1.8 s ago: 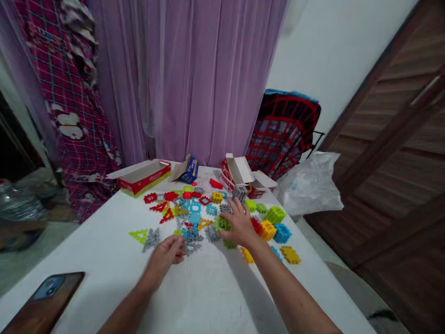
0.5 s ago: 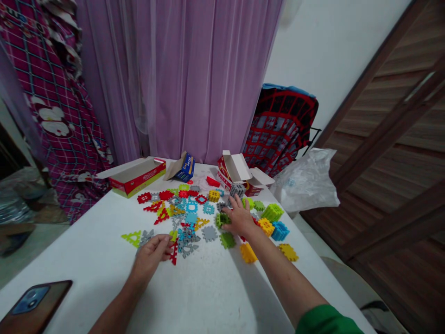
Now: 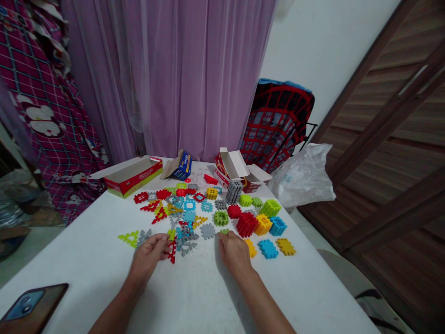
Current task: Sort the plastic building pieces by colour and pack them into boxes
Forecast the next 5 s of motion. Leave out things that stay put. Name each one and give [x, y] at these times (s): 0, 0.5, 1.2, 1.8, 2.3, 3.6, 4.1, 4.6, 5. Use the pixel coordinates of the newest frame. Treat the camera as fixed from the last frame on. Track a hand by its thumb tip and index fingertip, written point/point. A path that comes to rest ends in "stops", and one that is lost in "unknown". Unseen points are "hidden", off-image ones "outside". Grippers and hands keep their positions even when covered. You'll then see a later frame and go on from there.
right hand: [222, 240]/[219, 240] [220, 232]/[219, 234] [220, 229]/[218, 232] [224, 228]/[222, 231] [223, 236]/[219, 235] [216, 229]/[211, 219] [214, 228]/[211, 221] [220, 240]/[219, 229] [225, 233]/[228, 222]

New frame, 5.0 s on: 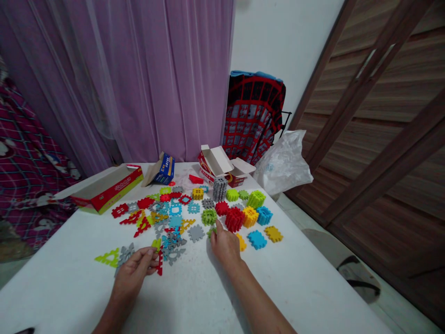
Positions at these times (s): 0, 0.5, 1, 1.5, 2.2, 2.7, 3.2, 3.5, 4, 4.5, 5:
left hand: [155, 250]/[155, 252] [154, 252]/[155, 253] [207, 226]/[207, 203] [207, 225]/[211, 204] [206, 224]/[211, 205] [205, 226]/[211, 206] [205, 227]/[210, 207] [206, 227]/[209, 207] [208, 226]/[209, 205] [198, 222]/[202, 216] [210, 225]/[203, 206]
right hand: [214, 233]/[217, 221] [213, 233]/[216, 223] [231, 240]/[224, 239] [269, 224]/[265, 223] [267, 223]/[261, 223] stops

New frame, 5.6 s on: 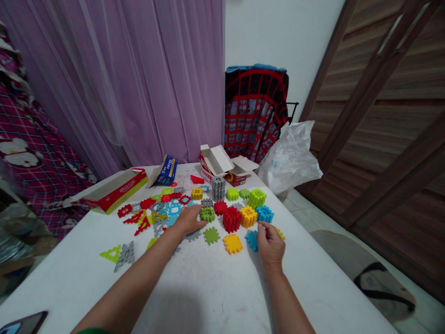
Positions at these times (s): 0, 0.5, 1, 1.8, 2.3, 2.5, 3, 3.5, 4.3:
left hand: [204, 223]/[205, 206] [207, 222]/[207, 206] [195, 223]/[197, 213] [203, 228]/[203, 224] [205, 224]/[206, 203] [206, 224]/[206, 202] [205, 223]/[207, 202] [205, 224]/[206, 202] [200, 223]/[202, 203]

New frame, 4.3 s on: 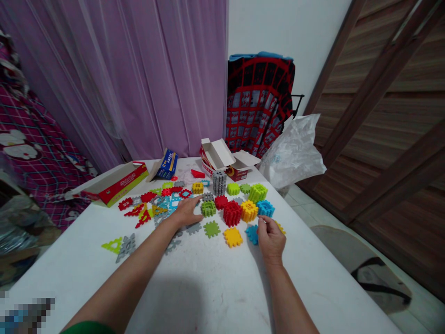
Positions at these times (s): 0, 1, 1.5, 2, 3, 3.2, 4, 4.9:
left hand: [201, 217]/[202, 197] [206, 225]/[207, 222] [195, 220]/[200, 219] [195, 218]/[202, 215] [199, 215]/[200, 211] [199, 215]/[201, 212] [201, 215]/[202, 213] [200, 213]/[216, 203]

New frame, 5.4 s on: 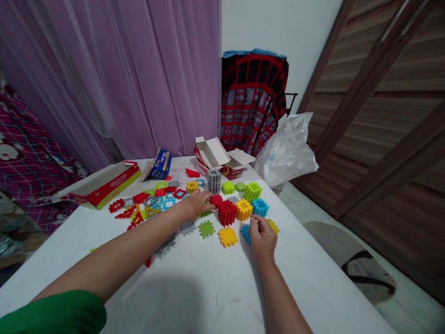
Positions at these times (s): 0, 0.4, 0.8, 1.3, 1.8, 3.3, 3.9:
lime green square piece: hidden hidden hidden hidden hidden [141, 216] [139, 230]
left hand: [197, 215]/[215, 210] [200, 215]/[214, 213] [201, 215]/[213, 215] [188, 210]/[205, 203] [144, 244]/[143, 230] [139, 228]/[139, 216] [127, 235]/[133, 229]
right hand: [253, 218]/[249, 218] [253, 218]/[249, 217] [253, 217]/[250, 218] [254, 217]/[250, 216] [228, 230]/[225, 228] [166, 241]/[161, 240] [168, 236]/[166, 237]

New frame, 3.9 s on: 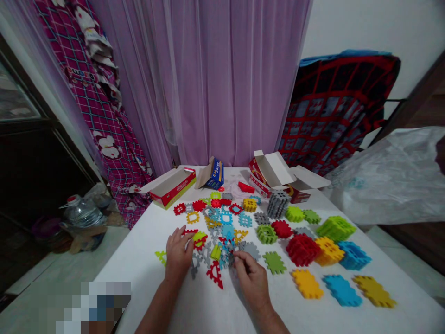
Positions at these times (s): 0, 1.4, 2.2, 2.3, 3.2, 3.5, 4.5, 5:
lime green square piece: [199, 237] [223, 259] [223, 254] [223, 255] [228, 252] [232, 252] [236, 231] [235, 231]
red triangle piece: [200, 243] hidden hidden hidden [211, 255] stops
left hand: [189, 239]/[193, 234] [210, 260]/[220, 252] [215, 255]/[213, 249] [215, 254]/[212, 249] [215, 252]/[215, 248] [215, 253]/[215, 249] [200, 245]/[200, 239] [195, 242]/[196, 236]
right hand: [236, 256]/[231, 256] [223, 271]/[225, 253] [223, 267]/[228, 249] [222, 268]/[228, 250] [230, 265]/[235, 249] [235, 265]/[239, 250] [235, 240]/[238, 233] [236, 238]/[241, 230]

